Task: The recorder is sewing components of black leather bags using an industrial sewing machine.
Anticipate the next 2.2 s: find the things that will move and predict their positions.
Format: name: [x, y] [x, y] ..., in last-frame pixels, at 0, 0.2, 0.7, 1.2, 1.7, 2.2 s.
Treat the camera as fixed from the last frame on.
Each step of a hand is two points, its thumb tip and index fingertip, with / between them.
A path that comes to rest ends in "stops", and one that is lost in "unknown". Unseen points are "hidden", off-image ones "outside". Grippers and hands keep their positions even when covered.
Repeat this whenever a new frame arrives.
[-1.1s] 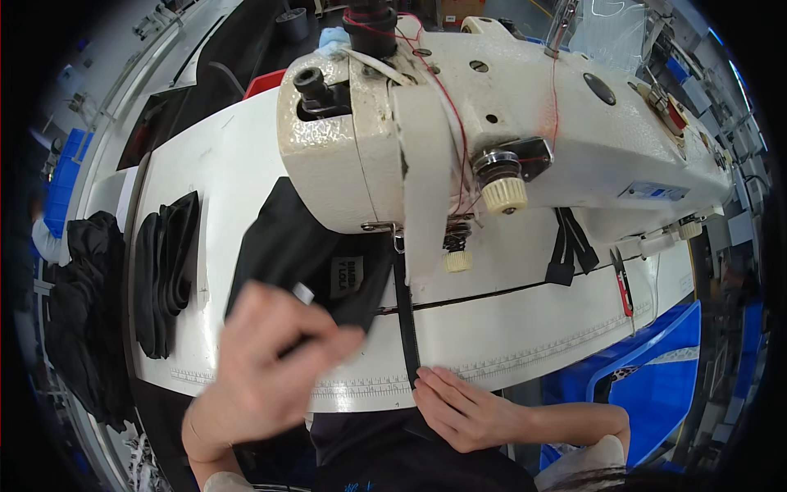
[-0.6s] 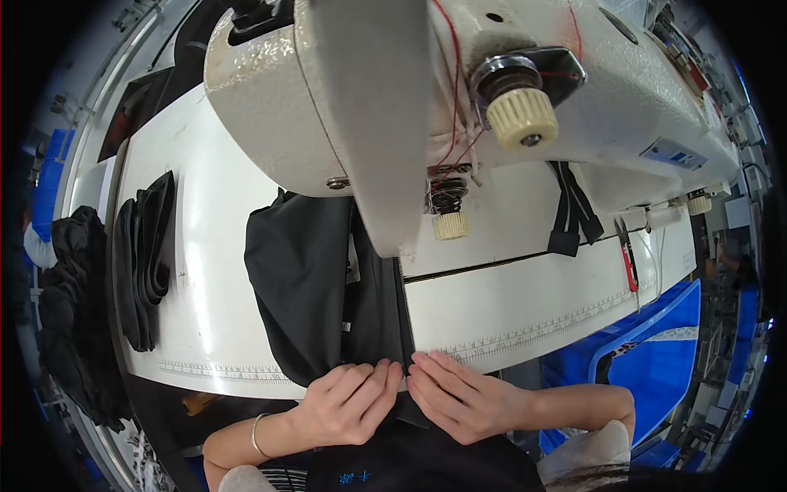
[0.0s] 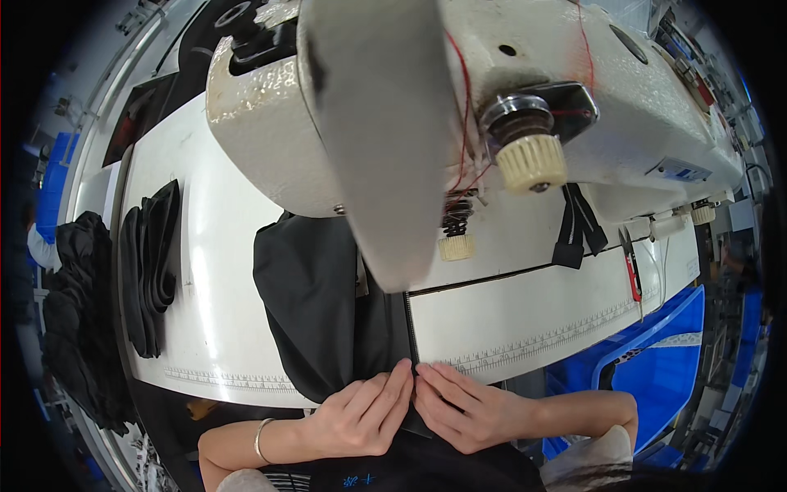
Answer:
left hand: [387, 391]/[399, 375] [388, 391]/[400, 374] [388, 386]/[400, 369] [373, 315]/[388, 293] [348, 286]/[363, 263] [342, 321]/[355, 307]
right hand: [442, 415]/[430, 392] [442, 415]/[430, 391] [445, 411]/[429, 389] [416, 328]/[412, 312] [425, 310]/[417, 294] [414, 309]/[407, 294]

